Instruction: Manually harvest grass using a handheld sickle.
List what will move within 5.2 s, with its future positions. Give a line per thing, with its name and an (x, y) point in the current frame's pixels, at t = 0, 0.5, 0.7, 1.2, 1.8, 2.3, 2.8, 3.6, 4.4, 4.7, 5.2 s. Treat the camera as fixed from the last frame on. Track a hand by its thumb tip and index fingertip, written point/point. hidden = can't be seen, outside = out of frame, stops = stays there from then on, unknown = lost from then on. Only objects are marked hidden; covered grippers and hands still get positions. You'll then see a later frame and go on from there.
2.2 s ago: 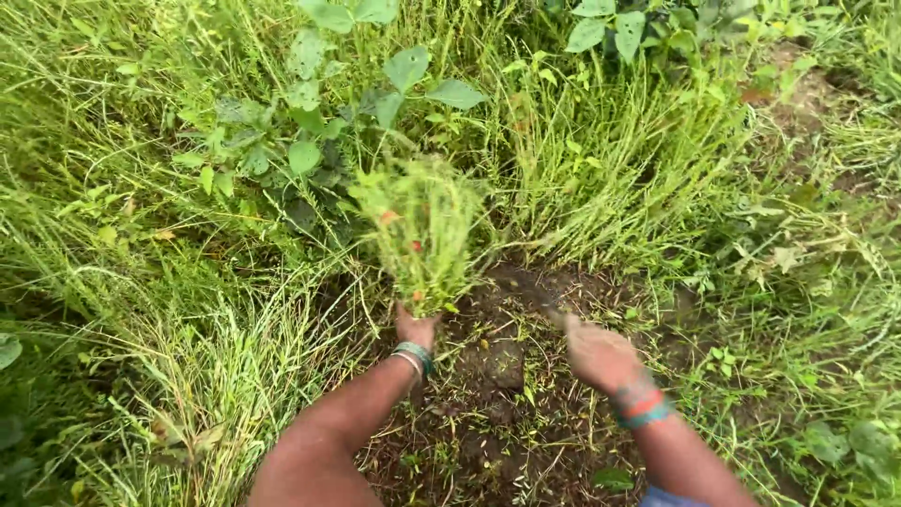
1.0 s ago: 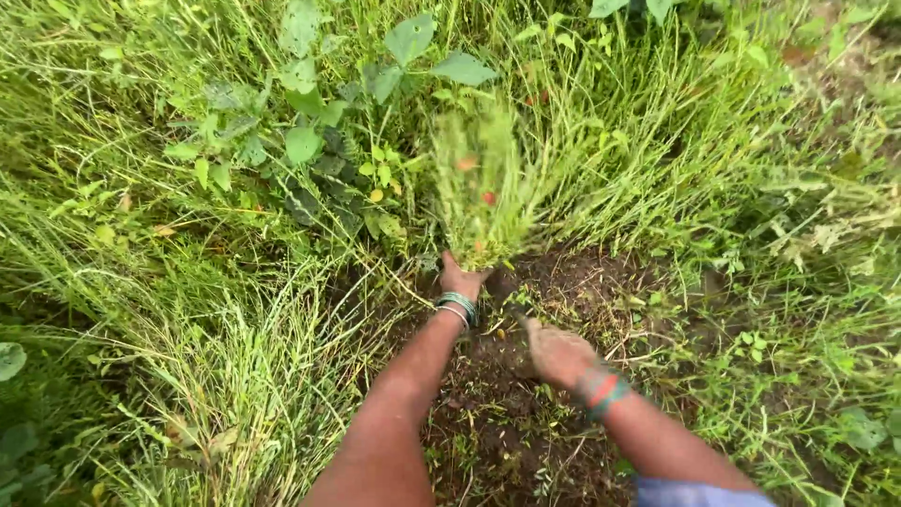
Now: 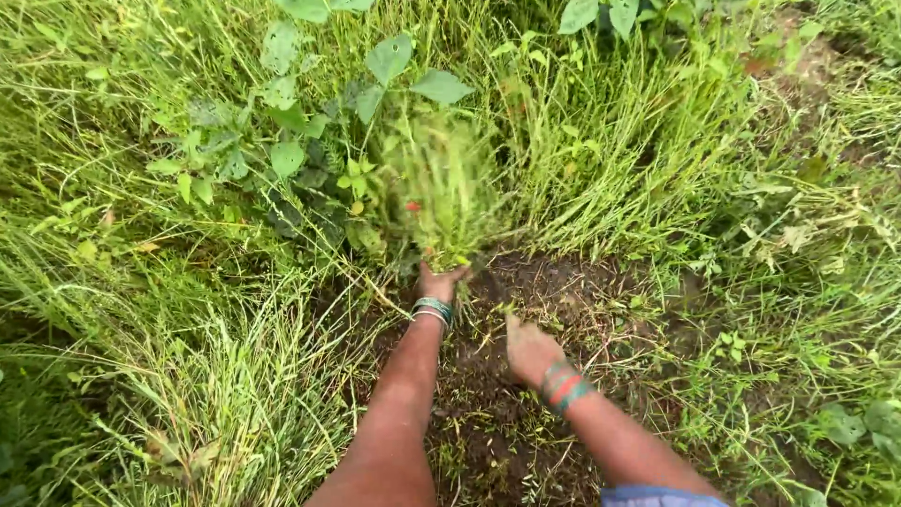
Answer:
curved metal sickle: (503, 300) (494, 319) (552, 410) (551, 322) (505, 311) (447, 328) (454, 355) (466, 351) (539, 410) (536, 298) (509, 308)
grass bundle with red leaves: (442, 197) (508, 208) (490, 212) (387, 187) (427, 244) (381, 256) (416, 245) (438, 241) (393, 236) (289, 171) (326, 200)
left hand: (468, 267)/(417, 258) (475, 276)/(450, 249) (450, 278)/(432, 248) (418, 241)/(414, 236) (429, 327)/(403, 305) (354, 324)/(353, 314) (405, 309)/(385, 302) (413, 314)/(389, 302) (329, 322)/(329, 305) (365, 210)/(363, 206) (405, 253)/(391, 254)
right hand: (526, 336)/(522, 317) (518, 330)/(521, 356) (606, 457)/(594, 407) (603, 367)/(591, 337) (526, 339)/(518, 319) (467, 357)/(465, 345) (477, 379)/(476, 384) (509, 387)/(496, 371) (597, 428)/(572, 389) (580, 385)/(571, 333) (501, 380)/(507, 334)

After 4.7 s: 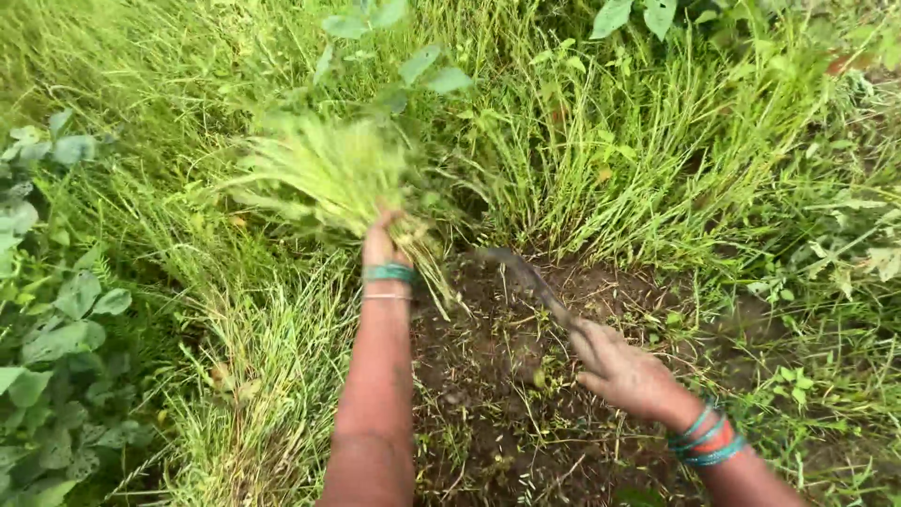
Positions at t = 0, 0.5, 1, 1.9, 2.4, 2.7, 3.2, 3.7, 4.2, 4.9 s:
curved metal sickle: (543, 294) (526, 305) (505, 301) (520, 291) (494, 302) (478, 302) (512, 302) (475, 299) (484, 317) (442, 300)
grass bundle with red leaves: (342, 180) (383, 207) (452, 205) (365, 255) (434, 207) (505, 226) (382, 227) (384, 230) (494, 230) (369, 248)
left hand: (399, 212)/(401, 209) (445, 253)/(437, 255) (471, 247)/(473, 246) (434, 274)/(418, 292) (460, 249)/(452, 250) (480, 282)/(461, 262) (437, 276)/(419, 282) (438, 275)/(430, 282) (453, 268)/(442, 251) (399, 297)/(379, 300)
right hand: (581, 380)/(576, 330) (510, 368)/(525, 329) (497, 365)/(512, 321) (516, 354)/(530, 313) (492, 353)/(499, 307) (481, 349)/(489, 314) (513, 377)/(529, 336) (485, 357)/(489, 320) (507, 375)/(496, 321) (457, 349)/(458, 307)

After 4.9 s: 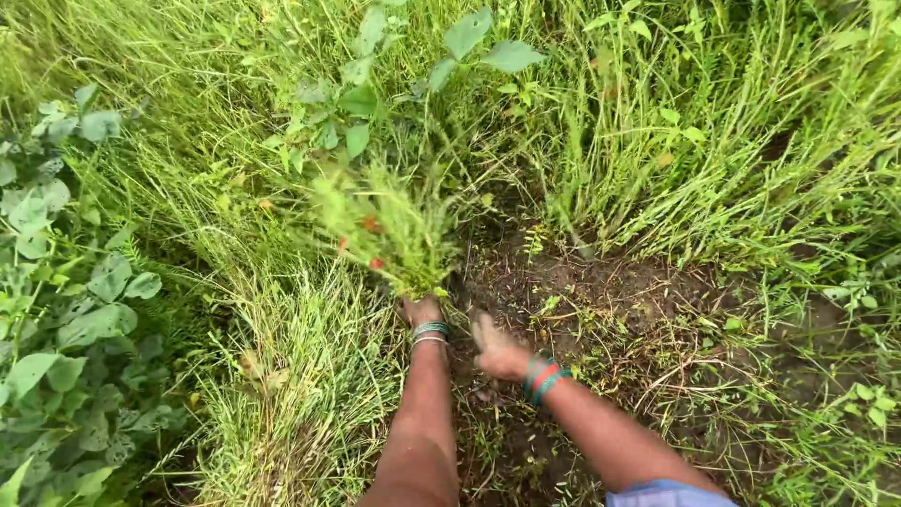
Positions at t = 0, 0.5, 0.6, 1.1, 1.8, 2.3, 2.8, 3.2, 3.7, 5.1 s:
curved metal sickle: (469, 306) (472, 347) (495, 382) (531, 286) (717, 330) (776, 326) (738, 304) (723, 279) (729, 288) (698, 248)
grass bundle with red leaves: (390, 235) (465, 238) (475, 236) (367, 149) (395, 290) stops
small green grass bundle: hidden hidden hidden hidden hidden hidden hidden (666, 207) (661, 209) (608, 185)
left hand: (421, 290)/(400, 291) (453, 299)/(434, 283) (451, 304)/(437, 291) (328, 223)/(360, 219) (454, 324)/(452, 279) (626, 298)/(615, 279) (669, 253)/(651, 226) (673, 251)/(646, 227) (647, 242)/(633, 231) (663, 211)/(621, 238)
right hand: (485, 361)/(486, 312) (493, 401)/(489, 352) (532, 434)/(516, 372) (559, 385)/(561, 325) (803, 450)/(810, 369) (780, 393)/(781, 386) (748, 364)/(770, 321) (731, 333)/(730, 304) (767, 370)/(765, 337) (721, 302)/(710, 269)

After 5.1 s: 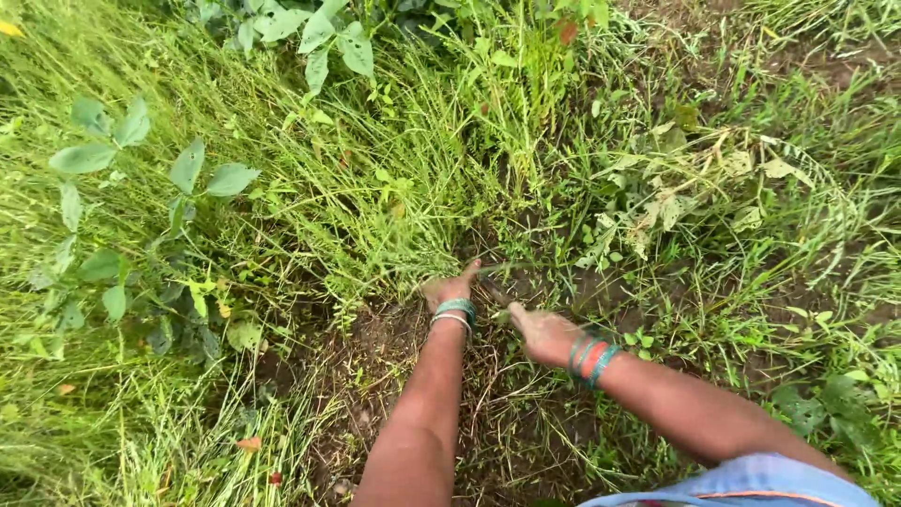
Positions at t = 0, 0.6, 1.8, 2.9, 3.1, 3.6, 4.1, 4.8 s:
curved metal sickle: (498, 296) (547, 261) (533, 307) (516, 328) (497, 289) (481, 337) (525, 354) (563, 409)
small green grass bundle: (420, 256) (398, 260) (376, 275) (389, 277) (380, 282) (379, 292) (411, 301) (309, 313)
left hand: (475, 261)/(453, 297) (446, 263)/(437, 290) (431, 298)/(414, 277) (436, 296)/(398, 301) (422, 298)/(429, 332) (433, 298)/(429, 333) (452, 323)/(416, 321) (343, 316)/(362, 324)
right hand: (532, 339)/(516, 310) (591, 331)/(583, 293) (583, 364)/(570, 329) (576, 389)/(558, 352) (534, 344)/(532, 324) (517, 365)/(503, 346) (589, 406)/(562, 351) (640, 476)/(618, 433)

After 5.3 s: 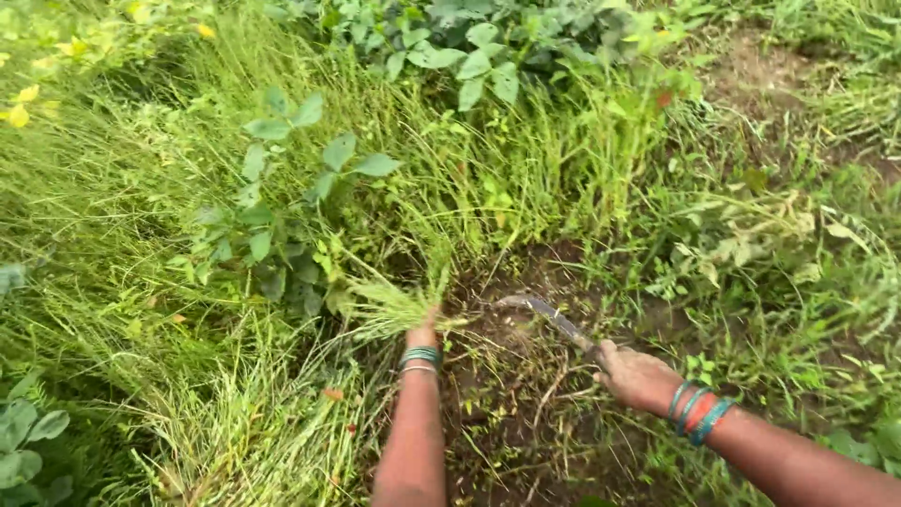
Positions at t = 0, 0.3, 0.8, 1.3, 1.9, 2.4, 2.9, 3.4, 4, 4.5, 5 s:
curved metal sickle: (566, 327) (511, 310) (490, 321) (596, 273) (519, 290) (557, 313) (492, 279) (480, 303) (527, 306) (465, 322) (523, 310)
small green grass bundle: (401, 299) (422, 289) (477, 257) (425, 256) (478, 242) (462, 226) (427, 266) (438, 264) (406, 292) (414, 271) (358, 272)
left hand: (431, 305)/(435, 323) (465, 303)/(446, 313) (474, 287)/(474, 290) (462, 285)/(456, 284) (526, 269)/(489, 268) (494, 274)/(474, 270) (470, 278)/(452, 291) (482, 289)/(460, 305) (445, 307)/(436, 314) (452, 293)/(434, 309) (403, 289)/(388, 301)
right hand: (594, 377)/(605, 355) (526, 346)/(532, 323) (531, 352)/(518, 332) (622, 332)/(630, 302) (546, 321)/(545, 313) (611, 384)/(615, 361) (518, 302)/(518, 293) (514, 326)/(502, 312) (574, 372)/(577, 349) (490, 345)/(487, 337) (571, 374)/(577, 354)

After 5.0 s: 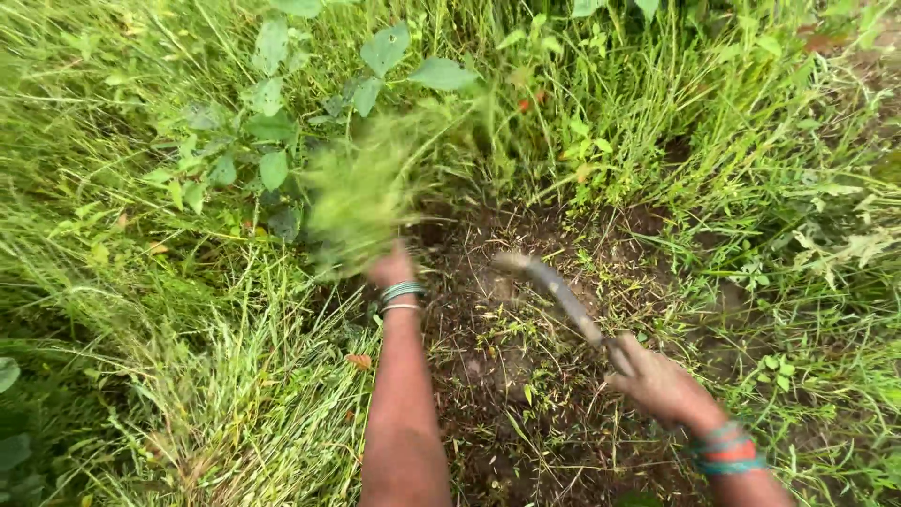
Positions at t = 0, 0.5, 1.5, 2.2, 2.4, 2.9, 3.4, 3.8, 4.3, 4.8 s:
curved metal sickle: (577, 313) (529, 244) (525, 250) (525, 250) (525, 250) (525, 250) (525, 250) (525, 250) (525, 250) (474, 241)
grass bundle with red leaves: (334, 389) (334, 389) (334, 389) (334, 389) (334, 389) (334, 389) (359, 397) (463, 416) (446, 416) (446, 416)
small green grass bundle: (359, 204) (415, 190) (378, 216) (347, 206) (269, 297) (391, 387) (370, 320) (468, 360) (455, 348) (455, 348)
pile of pale cut grass: (232, 408) (232, 408) (232, 408) (232, 408) (232, 408) (232, 408) (232, 408) (232, 408) (258, 451) (353, 445)
left hand: (411, 235)/(389, 244) (446, 228)/(399, 234) (391, 249)/(396, 271) (350, 281)/(335, 289) (291, 360)/(262, 339) (404, 499)/(365, 416) (377, 376)/(314, 336) (463, 445)/(414, 375) (244, 365)/(173, 384) (361, 416)/(361, 410)
right hand: (606, 385)/(614, 361) (536, 300)/(552, 289) (545, 298)/(561, 287) (539, 296)/(554, 285) (538, 296)/(551, 285) (526, 300)/(539, 283) (528, 305)/(542, 289) (532, 309)/(542, 292) (533, 310)/(543, 295) (508, 324)/(516, 301)

